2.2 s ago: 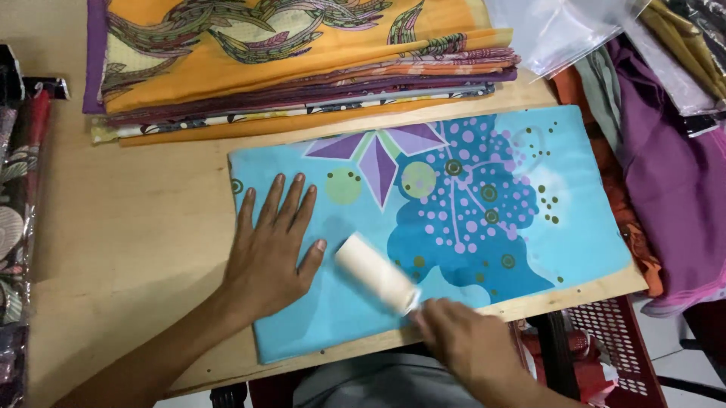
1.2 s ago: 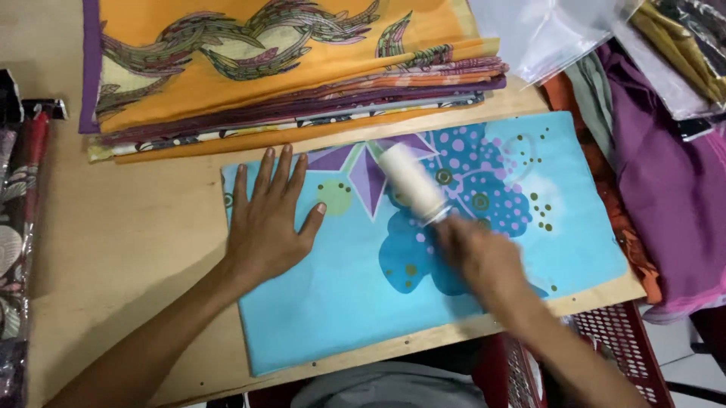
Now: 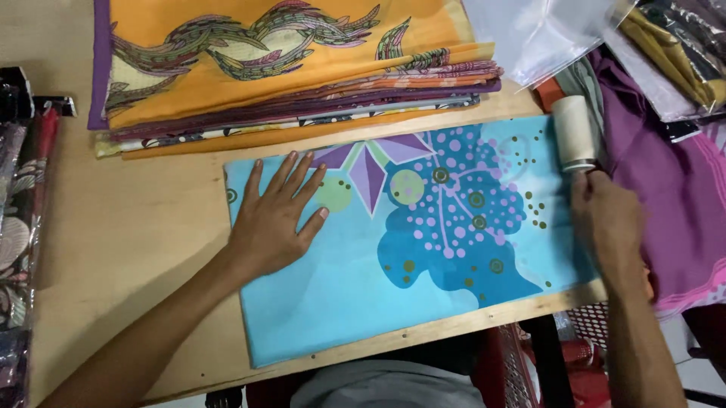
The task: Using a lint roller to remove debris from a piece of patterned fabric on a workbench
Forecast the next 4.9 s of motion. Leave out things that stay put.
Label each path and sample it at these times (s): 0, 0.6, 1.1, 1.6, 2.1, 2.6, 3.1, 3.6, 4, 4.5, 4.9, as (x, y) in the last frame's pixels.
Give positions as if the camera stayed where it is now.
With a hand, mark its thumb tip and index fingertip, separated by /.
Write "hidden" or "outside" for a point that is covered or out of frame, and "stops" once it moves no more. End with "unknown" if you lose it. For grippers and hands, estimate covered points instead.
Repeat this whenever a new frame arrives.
white lint roller: (574, 135) (293, 181) (287, 351) (268, 282) (260, 285) (266, 337) (300, 198) (298, 187) (320, 289) (315, 220) (333, 318)
left hand: (324, 213)/(323, 165) (244, 173)/(240, 164) (240, 169)/(238, 165) (236, 167)/(237, 166) (236, 167)/(235, 163) (238, 167)/(234, 164) (242, 173)/(235, 162) (248, 180)/(252, 170) (257, 183)/(259, 178) (250, 175)/(254, 172) (252, 175)/(256, 172)
right hand: (575, 176)/(587, 193) (342, 195)/(351, 192) (347, 333)/(359, 324) (326, 301)/(331, 277) (323, 285)/(326, 272) (332, 321)/(335, 314) (351, 216)/(363, 217) (338, 192)/(349, 192) (370, 310)/(364, 276) (365, 243)/(359, 228) (387, 313)/(379, 309)

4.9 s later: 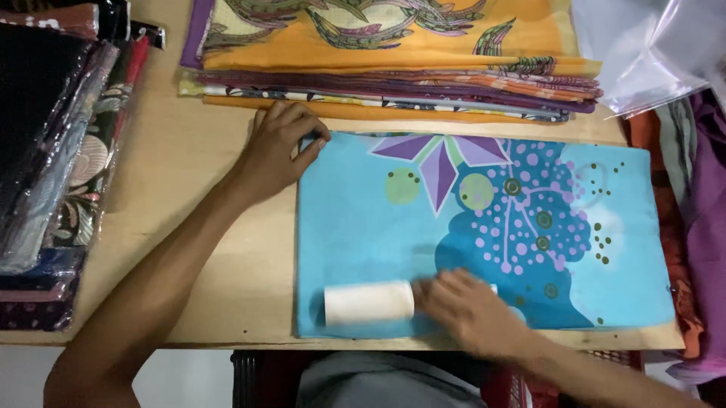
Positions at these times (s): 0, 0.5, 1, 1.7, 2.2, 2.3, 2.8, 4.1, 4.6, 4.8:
white lint roller: (371, 303) (345, 187) (343, 346) (498, 283) (605, 273) (497, 293) (641, 262) (421, 264) (652, 212) (454, 195)
left hand: (321, 143)/(326, 141) (320, 141)/(324, 138) (318, 142)/(325, 139) (401, 331)/(418, 241) (395, 334)/(419, 245) (397, 327)/(419, 243) (396, 320)/(418, 241) (372, 213)/(369, 153) (365, 213)/(366, 158) (360, 212)/(363, 159)
right hand: (428, 310)/(419, 304) (392, 198)/(400, 206) (403, 359)/(392, 333) (499, 345)/(507, 346) (591, 340)/(598, 334) (511, 363)/(512, 357) (638, 311)/(644, 320) (462, 304)/(468, 307) (633, 253)/(639, 266) (479, 260)/(480, 268)

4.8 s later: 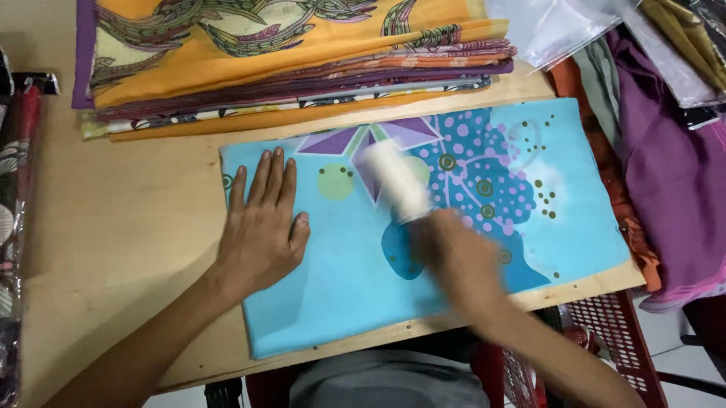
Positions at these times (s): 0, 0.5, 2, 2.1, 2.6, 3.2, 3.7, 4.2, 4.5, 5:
white lint roller: (398, 181) (531, 114) (536, 195) (597, 179) (559, 232) (596, 220) (525, 185) (490, 159) (594, 115) (585, 114)
left hand: (302, 219)/(294, 165) (302, 216)/(277, 161) (360, 294)/(373, 229) (364, 293)/(373, 234) (482, 302)/(503, 226) (483, 304)/(510, 245) (460, 229)/(458, 162) (441, 192)/(431, 134) stops
right hand: (434, 241)/(438, 249) (535, 167)/(545, 163) (547, 253)/(554, 252) (595, 228)/(601, 235) (563, 289)/(568, 293) (596, 282)/(595, 280) (531, 248)/(536, 236) (509, 215)/(514, 198) (589, 162)/(599, 168) (580, 163)/(589, 168)

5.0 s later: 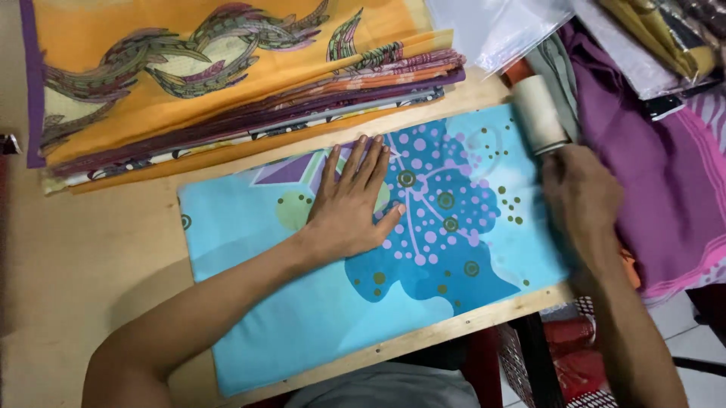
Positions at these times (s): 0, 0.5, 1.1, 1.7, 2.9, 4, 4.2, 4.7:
white lint roller: (540, 116) (495, 26) (464, 16) stops
folded turquoise fabric with purple star pattern: (383, 238) (383, 238) (383, 238) (390, 242) (342, 199) (346, 256) stops
left hand: (406, 209)/(389, 146) (406, 210)/(389, 153) (328, 170)/(317, 148) (246, 184)/(232, 175) (117, 334)/(127, 309) (216, 394)/(213, 346) (317, 287)/(319, 242) (240, 223)/(220, 180)
right hand: (547, 162)/(557, 166) (503, 66)/(513, 73) (420, 108)/(416, 77) (471, 134)/(496, 129) (571, 206)/(599, 211) (531, 292)/(519, 244) (384, 263)/(368, 219) (443, 150)/(440, 110)

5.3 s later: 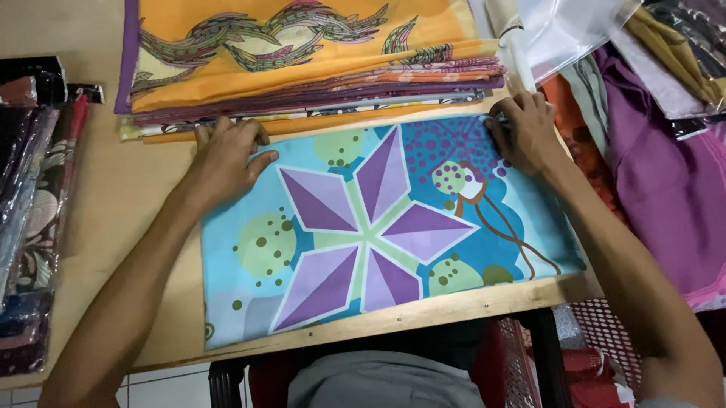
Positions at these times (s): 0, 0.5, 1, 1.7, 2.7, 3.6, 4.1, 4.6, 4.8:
white lint roller: (508, 25) (508, 25) (508, 25) (508, 25) (508, 25) (478, 40) (317, 199) (323, 175) (426, 140)
left hand: (271, 160)/(263, 147) (273, 148)/(263, 147) (321, 189)/(318, 163) (315, 243)/(299, 195) (280, 270)/(276, 217) (337, 221)/(315, 158) (333, 246)/(298, 159) (326, 225)/(294, 155) (322, 219)/(296, 159)
right hand: (488, 127)/(495, 115) (492, 125)/(499, 115) (439, 156)/(447, 126) (429, 188)/(442, 144) (499, 227)/(502, 185) (484, 117)/(494, 122) (344, 258)/(341, 256) (347, 232)/(355, 226) (441, 202)/(450, 193)

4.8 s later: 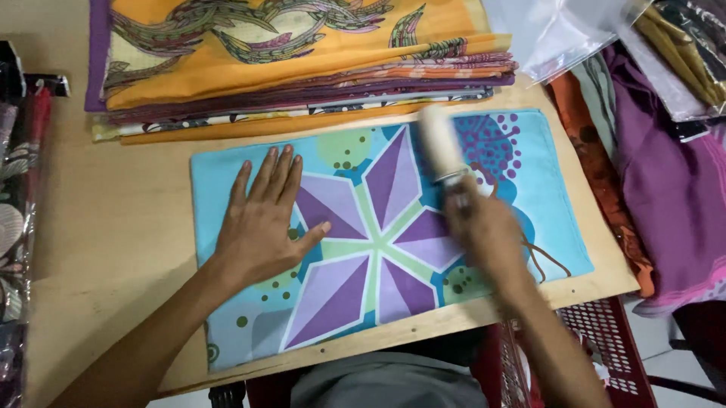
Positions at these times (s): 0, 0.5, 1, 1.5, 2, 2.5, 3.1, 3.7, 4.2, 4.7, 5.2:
white lint roller: (441, 144) (363, 176) (539, 123) (352, 203) (487, 152) (525, 158) (470, 199) (404, 266) (504, 221) (537, 231) (406, 295)
left hand: (331, 228)/(300, 163) (315, 213)/(295, 163) (317, 216)/(289, 155) (312, 217)/(302, 163) (328, 238)/(320, 184) (345, 262)/(343, 196) (349, 271)/(350, 206) (348, 279)/(352, 214) (363, 308)/(358, 217) stops
right hand: (451, 207)/(459, 196) (400, 239)/(401, 231) (537, 169)/(549, 171) (386, 252)/(393, 249) (496, 219)/(506, 215) (531, 211)/(544, 221) (484, 259)/(496, 255) (432, 319)/(439, 320) (512, 287)/(525, 295) (539, 287)/(547, 302) (442, 347)/(442, 336)

